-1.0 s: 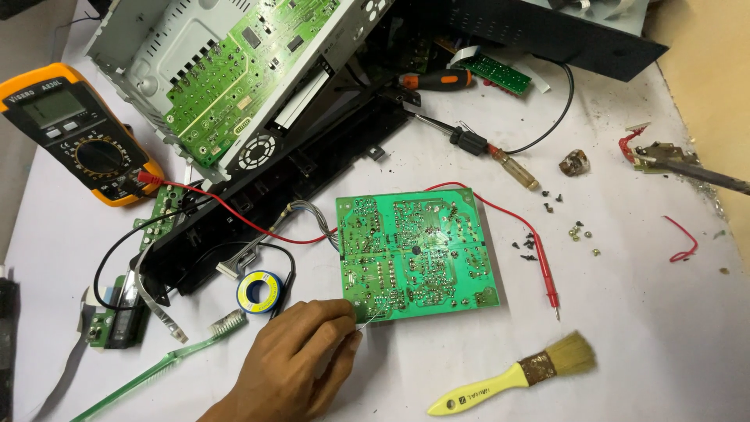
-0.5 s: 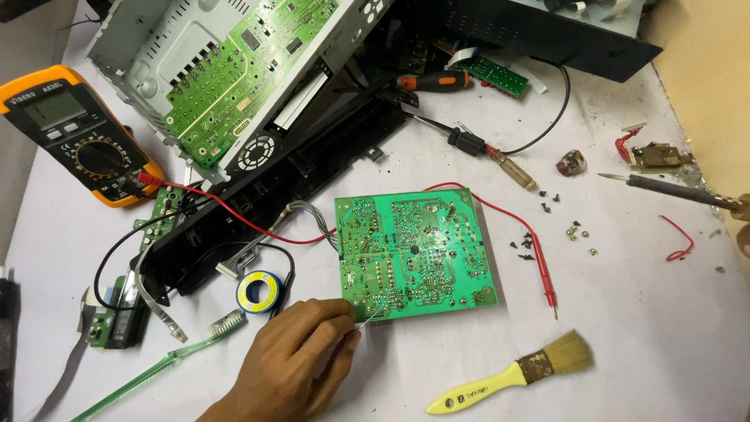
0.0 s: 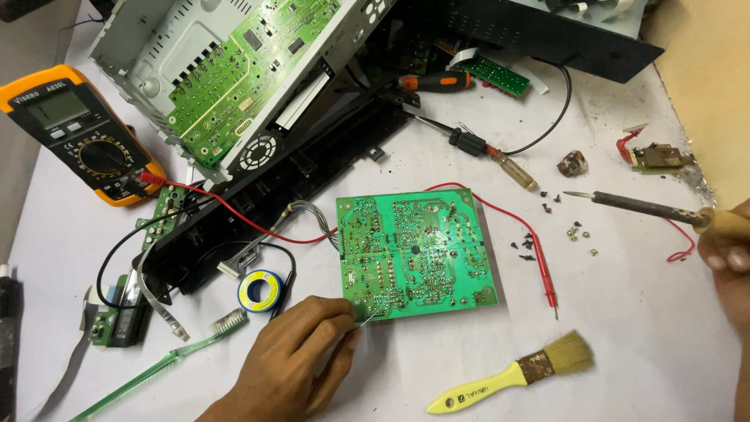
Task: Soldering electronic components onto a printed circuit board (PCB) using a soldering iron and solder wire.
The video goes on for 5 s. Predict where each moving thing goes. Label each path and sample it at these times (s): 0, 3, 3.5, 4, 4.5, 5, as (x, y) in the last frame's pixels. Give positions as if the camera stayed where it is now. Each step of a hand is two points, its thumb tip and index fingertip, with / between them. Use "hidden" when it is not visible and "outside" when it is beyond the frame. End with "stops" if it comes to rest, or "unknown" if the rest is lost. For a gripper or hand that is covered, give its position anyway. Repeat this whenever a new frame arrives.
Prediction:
soldering iron with wooden handle: (710, 220) hidden hidden hidden (668, 227) (622, 242)
thin solder wire strand: (366, 321) (367, 320) (367, 319) (362, 320) (362, 323) (353, 313)
left hand: (353, 333)/(353, 326) (355, 334)/(354, 325) (356, 333)/(355, 323) (352, 333)/(351, 324) (353, 336)/(351, 327) (340, 326)/(340, 314)

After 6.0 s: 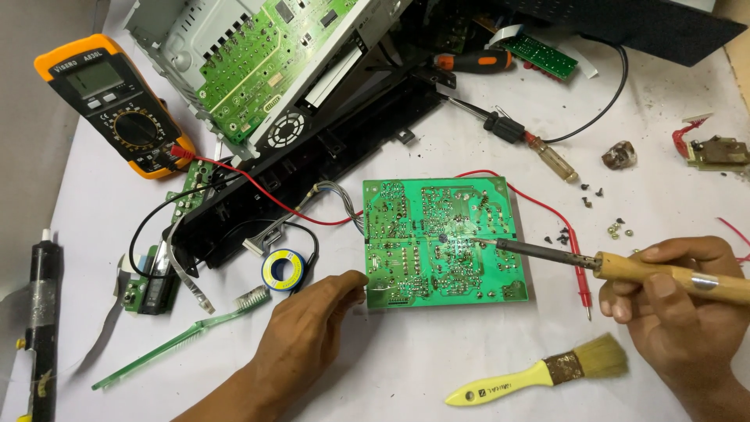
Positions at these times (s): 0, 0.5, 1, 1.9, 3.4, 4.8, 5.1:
soldering iron with wooden handle: (605, 265) (601, 238) (594, 259) (563, 275) (538, 290) stops
left hand: (354, 299)/(362, 284) (362, 300)/(351, 288) (353, 287)/(349, 284) (347, 292)/(352, 294) (353, 296)/(355, 305) stops
right hand: (655, 271)/(653, 262) (662, 235)/(646, 242) (651, 257)/(648, 256) (615, 273)/(614, 276) (578, 289)/(582, 283) stops

